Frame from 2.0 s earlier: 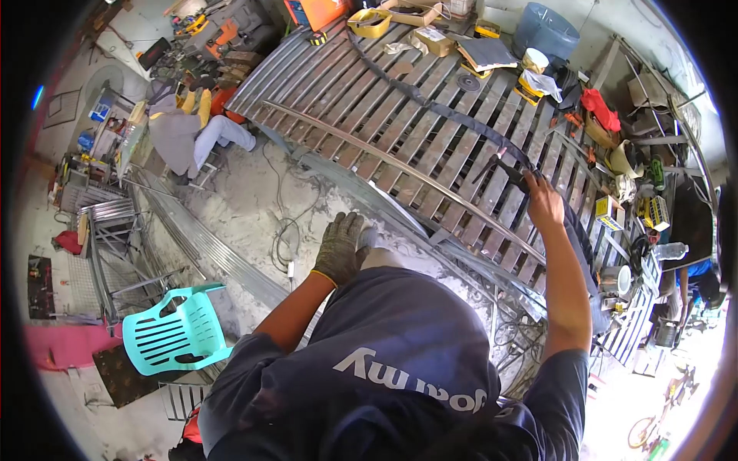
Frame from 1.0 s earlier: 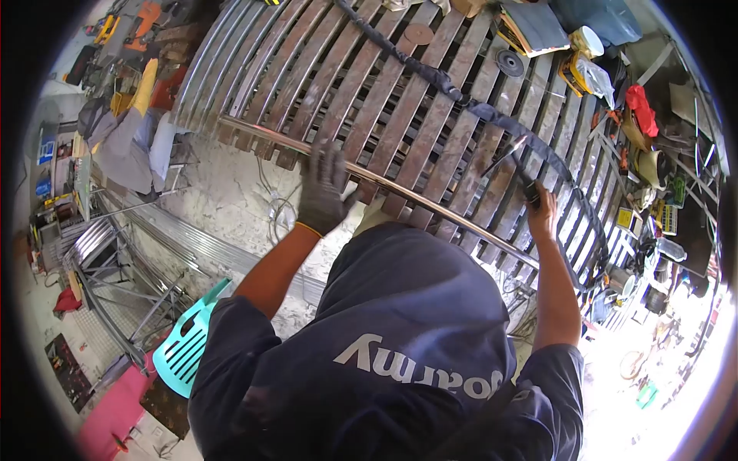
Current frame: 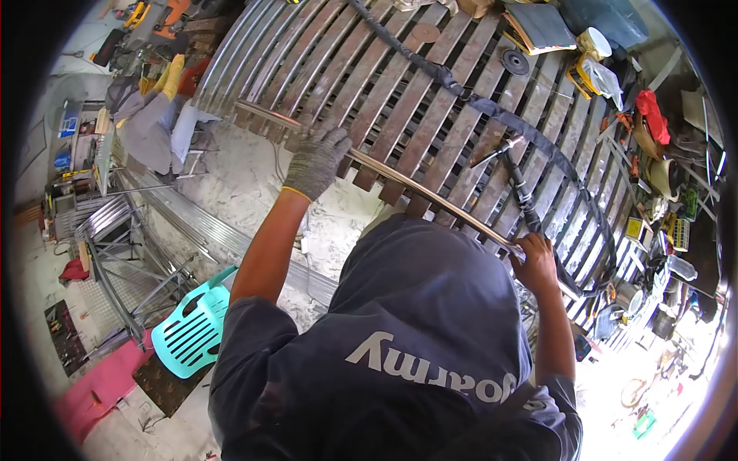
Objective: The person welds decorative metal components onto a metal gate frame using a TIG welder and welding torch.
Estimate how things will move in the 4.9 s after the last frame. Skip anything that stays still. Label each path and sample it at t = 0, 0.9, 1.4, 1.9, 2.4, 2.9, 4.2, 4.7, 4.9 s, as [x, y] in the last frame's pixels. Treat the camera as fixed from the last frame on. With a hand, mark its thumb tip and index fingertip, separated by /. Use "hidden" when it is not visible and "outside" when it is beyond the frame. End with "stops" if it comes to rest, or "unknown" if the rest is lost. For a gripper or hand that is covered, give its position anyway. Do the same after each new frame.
steel tube with flat end bracket: [392, 174] [394, 174] [434, 201] [450, 211] [450, 208] [406, 176] stops
steel tube with curved ends: hidden hidden hidden hidden hidden hidden hidden [589, 225] [574, 181]
left hand: [338, 155]/[347, 141] [352, 154]/[360, 147] [421, 191]/[416, 177] [434, 206]/[424, 186] [436, 207]/[431, 187] [466, 242]/[464, 206] [594, 259]/[591, 202] unknown
right hand: [513, 257]/[517, 242] [512, 255]/[516, 244] [512, 254]/[513, 250] [515, 273]/[532, 254] unknown

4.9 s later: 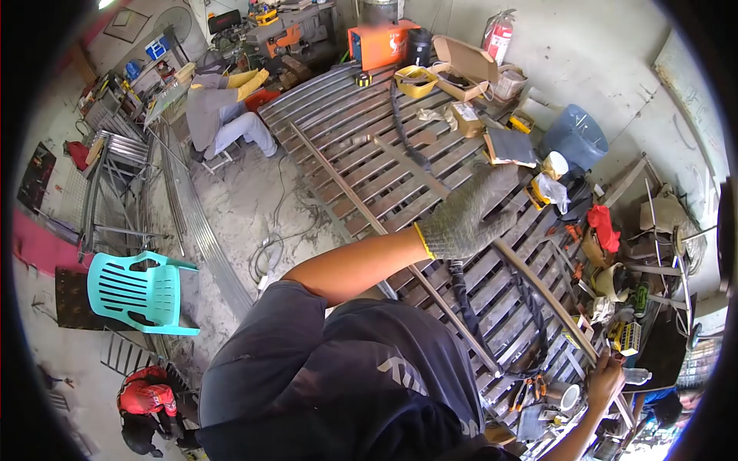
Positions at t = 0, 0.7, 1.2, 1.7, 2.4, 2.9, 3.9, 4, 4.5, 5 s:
TIG welding torch with black sleeved cable: [457, 274] [457, 274] [457, 274] [457, 274] [457, 274] [457, 274] [508, 292] [534, 314] [637, 341] hidden
steel tube with curved ends: [496, 240] [444, 158] [469, 174] [441, 167] [414, 168] [443, 191] [474, 224] [471, 221] [458, 194] hidden
left hand: [515, 220]/[516, 163] [448, 156]/[443, 153] [480, 191]/[483, 176] [425, 128]/[428, 142] [400, 140]/[397, 142] [401, 144]/[394, 148] [463, 225]/[472, 213] [457, 217]/[468, 206] [435, 228]/[438, 221] unknown
right hand: [608, 348]/[601, 369] [582, 323]/[572, 349] [582, 358]/[568, 370] [539, 331]/[548, 334] [493, 265]/[496, 257] [494, 266]/[501, 258] [516, 310]/[518, 312] [546, 329]/[547, 328] [640, 345]/[646, 335] unknown

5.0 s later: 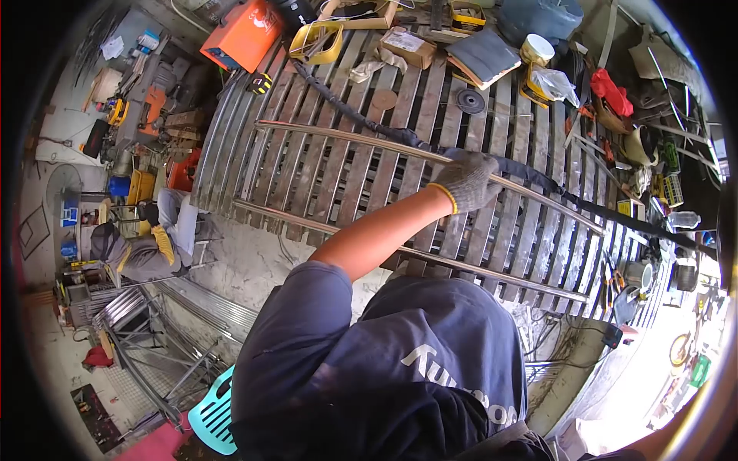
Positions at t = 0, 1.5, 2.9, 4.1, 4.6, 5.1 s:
TIG welding torch with black sleeved cable: hidden hidden [670, 329] [551, 276] [554, 283] [561, 273]

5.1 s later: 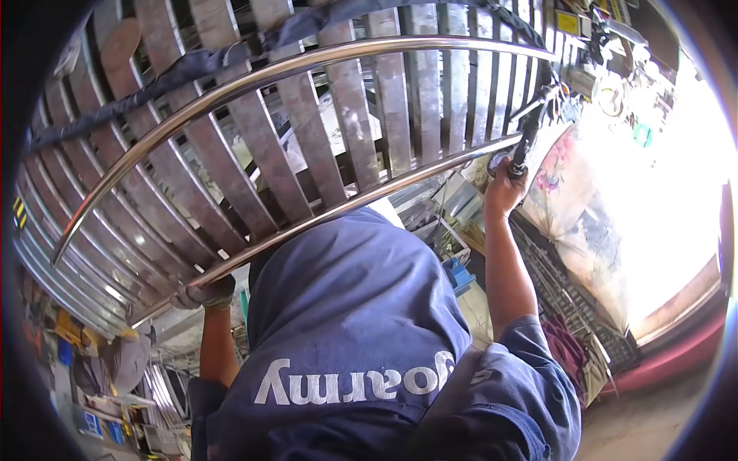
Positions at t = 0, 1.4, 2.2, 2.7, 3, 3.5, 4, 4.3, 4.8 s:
TIG welding torch with black sleeved cable: [526, 141] [574, 202] [571, 205] [582, 177] [591, 184] [642, 198] [647, 201] [652, 202] [663, 174]
left hand: [214, 277]/[204, 264] [302, 234]/[267, 243] [381, 248]/[382, 233] [336, 281]/[323, 277] [356, 274]/[344, 270] [503, 185]/[507, 171] [527, 25]/[519, 14] [498, 17]/[495, 4] unknown
right hand: [506, 158]/[507, 163] [560, 197]/[555, 196] [561, 206]/[560, 200] [575, 180]/[575, 177] [584, 188]/[583, 184] [632, 189]/[631, 185] [646, 192]/[644, 188] [648, 192]/[645, 188] [660, 166]/[653, 158]

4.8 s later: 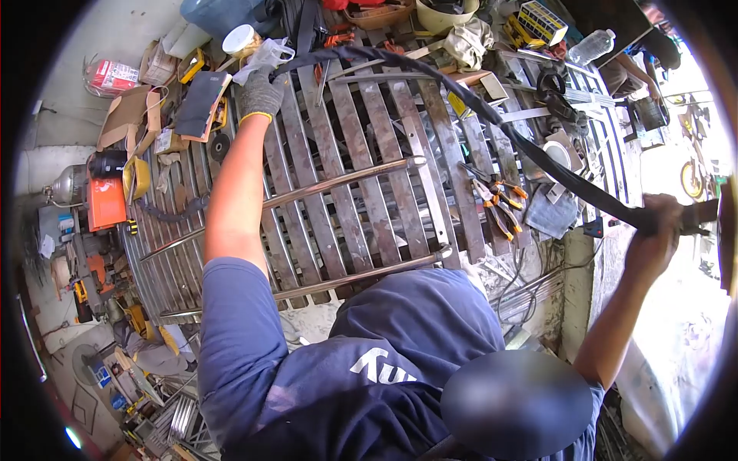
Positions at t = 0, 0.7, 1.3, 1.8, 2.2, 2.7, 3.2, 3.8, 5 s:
TIG welding torch with black sleeved cable: [686, 217] [477, 154] [448, 128] [444, 131] stops
steel tube with curved ends: [283, 198] [283, 198] [276, 203] [270, 169] [266, 160] [251, 162] [250, 169] [273, 164] [269, 159]
left hand: [286, 79]/[277, 71] [268, 183]/[247, 173] [202, 216]/[210, 218] [195, 199]/[202, 198] [201, 192]/[205, 189] [190, 187]/[198, 184] [198, 189]/[206, 186] [212, 191]/[211, 189] [197, 187]/[209, 186]
right hand: [673, 204]/[656, 200] [481, 174]/[495, 167] [457, 138]/[464, 116] [457, 141]/[463, 123] [457, 146]/[465, 133] stops

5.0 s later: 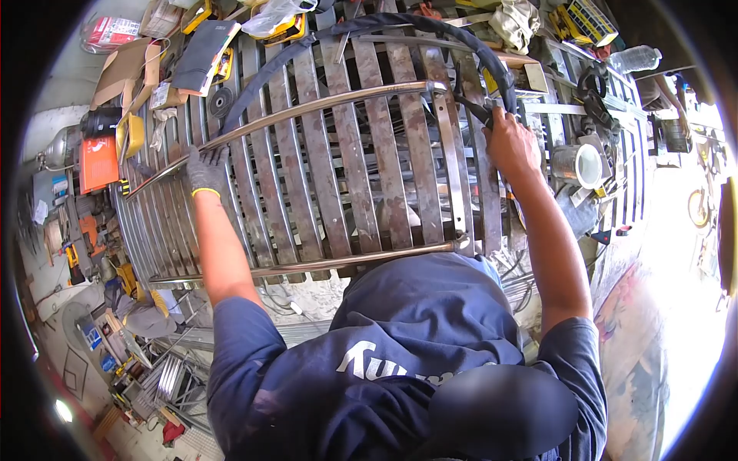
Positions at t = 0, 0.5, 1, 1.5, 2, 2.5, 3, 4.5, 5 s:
TIG welding torch with black sleeved cable: [477, 112] [482, 110] [524, 93] [501, 101] [499, 101] [499, 101] [499, 99] [499, 101] [507, 98]
steel tube with curved ends: [274, 118] [270, 117] [295, 108] [308, 104] [321, 121] [319, 126] [321, 125] [319, 126] [311, 119]
left hand: [192, 145]/[206, 145] [392, 119]/[383, 123] [338, 95]/[355, 95] [338, 101]/[349, 97] [331, 114]/[339, 110] [327, 120]/[335, 114] [328, 118]/[336, 112] [328, 119]/[336, 114] [312, 130]/[335, 105]
right hand: [490, 130]/[499, 114] [495, 130]/[498, 96] [535, 113]/[537, 79] [518, 120]/[517, 88] [517, 122]/[520, 96] [518, 122]/[520, 95] [518, 121]/[520, 94] [518, 124]/[520, 96] [525, 124]/[531, 92]

